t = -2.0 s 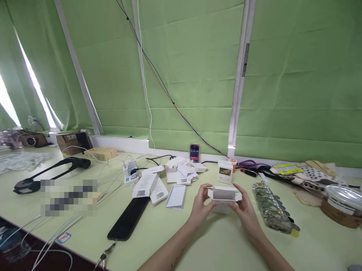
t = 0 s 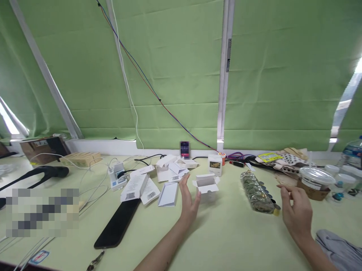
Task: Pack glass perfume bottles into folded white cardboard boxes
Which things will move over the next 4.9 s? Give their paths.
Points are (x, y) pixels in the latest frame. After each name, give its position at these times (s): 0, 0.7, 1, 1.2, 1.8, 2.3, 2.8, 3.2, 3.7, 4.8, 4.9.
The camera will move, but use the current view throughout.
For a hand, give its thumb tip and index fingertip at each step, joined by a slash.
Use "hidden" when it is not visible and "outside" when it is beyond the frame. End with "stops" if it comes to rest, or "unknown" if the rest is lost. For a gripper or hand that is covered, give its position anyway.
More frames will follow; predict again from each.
clear glass perfume bottle: (259, 200) (259, 200) (259, 200) (259, 200) (259, 200) (261, 197) (265, 212) (269, 215) (273, 222) (240, 211) (240, 210)
clear glass perfume bottle: (262, 206) (262, 206) (262, 206) (260, 207) (252, 204) (239, 194) (253, 193) stops
shiny metal bottle cap: hidden hidden hidden hidden hidden hidden hidden (272, 199) (272, 199) (258, 213) (259, 212)
left hand: (199, 192)/(190, 176) (231, 237)/(231, 230) (232, 237)/(231, 230) (232, 238)/(231, 231) (243, 218)/(242, 201) (234, 195)/(234, 190) (247, 194)/(246, 188) (253, 205)/(257, 204) (266, 225)/(263, 211) (234, 211)/(233, 207) (234, 211)/(233, 205)
right hand: (281, 191)/(275, 188) (266, 193)/(267, 198) (261, 194)/(266, 199) (260, 195)/(266, 201) (267, 190)/(264, 190) (265, 196)/(261, 194) (269, 209)/(262, 207) (291, 209)/(280, 202) (275, 203)/(273, 194) (256, 214)/(253, 212) (258, 213)/(253, 211)

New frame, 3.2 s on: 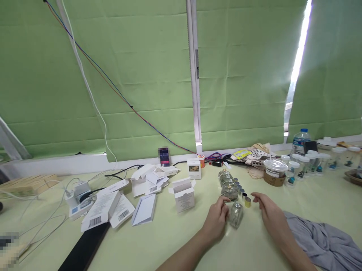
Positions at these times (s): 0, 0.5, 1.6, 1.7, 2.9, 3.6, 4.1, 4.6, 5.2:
clear glass perfume bottle: (235, 215) (240, 222) (212, 217) (212, 216) (210, 218) (212, 227) (213, 228) (212, 229) (212, 226)
shiny metal bottle cap: (244, 196) (245, 196) (233, 213) (234, 211) (240, 211) hidden hidden hidden hidden
left hand: (228, 206)/(232, 204) (240, 224)/(237, 209) (212, 216)/(211, 211) (211, 216)/(211, 210) (211, 218)/(214, 202) (217, 222)/(219, 209) stops
right hand: (259, 203)/(250, 197) (248, 199)/(246, 191) (231, 214)/(229, 212) (233, 213)/(230, 211) (231, 220)/(229, 223) (220, 202)/(218, 201) (220, 202)/(219, 202) (218, 205)/(216, 205) (219, 206)/(215, 201)

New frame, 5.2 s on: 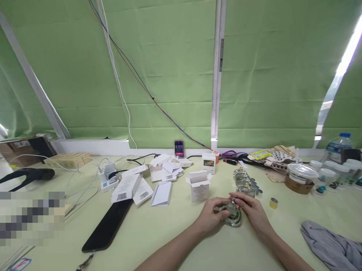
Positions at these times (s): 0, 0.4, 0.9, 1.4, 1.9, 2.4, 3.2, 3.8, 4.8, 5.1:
right hand: (235, 199)/(230, 194) (234, 201)/(230, 196) (235, 201)/(230, 197) (235, 202)/(231, 202) (236, 202)/(230, 197) (236, 200)/(231, 198) (233, 201)/(234, 205) (239, 199)/(231, 197) (236, 201)/(232, 203) (235, 202)/(235, 206)

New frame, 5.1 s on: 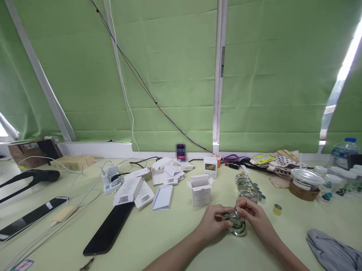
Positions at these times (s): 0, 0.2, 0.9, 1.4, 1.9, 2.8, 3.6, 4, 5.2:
white cardboard perfume box: (201, 193) (201, 193) (201, 193) (201, 193) (201, 193) (201, 193) (201, 193) (201, 193) (212, 200)
clear glass perfume bottle: (236, 224) (237, 223) (236, 223) (236, 223) (236, 224) (239, 226) (238, 227) (234, 229) (211, 198)
shiny metal bottle cap: hidden hidden hidden hidden (260, 210) (240, 209) (240, 217) (239, 215) (219, 199)
left hand: (238, 226)/(236, 211) (237, 226)/(236, 211) (237, 226)/(237, 211) (238, 225)/(236, 210) (239, 225)/(236, 209) (239, 228)/(239, 210) (238, 232)/(240, 211) (196, 195)/(187, 182) (201, 209)/(206, 190)
right hand: (237, 207)/(237, 211) (238, 208)/(234, 205) (238, 208)/(233, 207) (243, 207)/(239, 202) (255, 211)/(254, 207) (244, 211)/(238, 202) (244, 229)/(238, 209) (241, 226)/(237, 206) (220, 203)/(218, 196)

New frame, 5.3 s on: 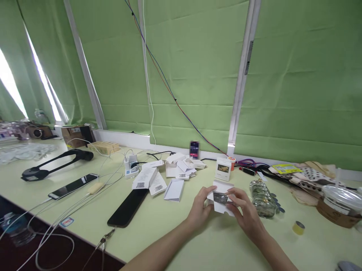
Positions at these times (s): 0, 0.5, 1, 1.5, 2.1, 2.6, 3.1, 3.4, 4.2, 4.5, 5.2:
white cardboard perfume box: (221, 199) (221, 200) (220, 200) (220, 199) (221, 198) (220, 200) (222, 200) (224, 201) (227, 205) stops
left hand: (211, 205)/(216, 188) (209, 207)/(216, 193) (211, 206)/(216, 193) (212, 203)/(216, 193) (217, 203)/(207, 187) (215, 205)/(213, 190) (217, 205)/(210, 191) (220, 209)/(211, 195) (221, 212)/(223, 196) stops
right hand: (232, 204)/(229, 197) (229, 204)/(224, 196) (226, 204)/(221, 199) (226, 204)/(225, 188) (233, 196)/(240, 187) (230, 199)/(232, 189) (232, 197)/(231, 190) (234, 194)/(237, 201) (240, 196)/(240, 193) (244, 195)/(233, 196) (243, 197)/(241, 194)

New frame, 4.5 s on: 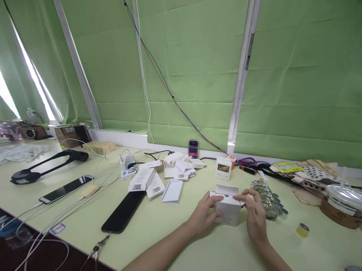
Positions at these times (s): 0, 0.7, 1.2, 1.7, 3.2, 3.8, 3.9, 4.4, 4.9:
right hand: (246, 198)/(234, 199) (245, 199)/(242, 196) (238, 195)/(237, 188) (237, 195)/(237, 189) (234, 199)/(229, 197) (234, 199)/(229, 197) (235, 200)/(229, 197) (237, 199)/(230, 199) (237, 199)/(229, 200)

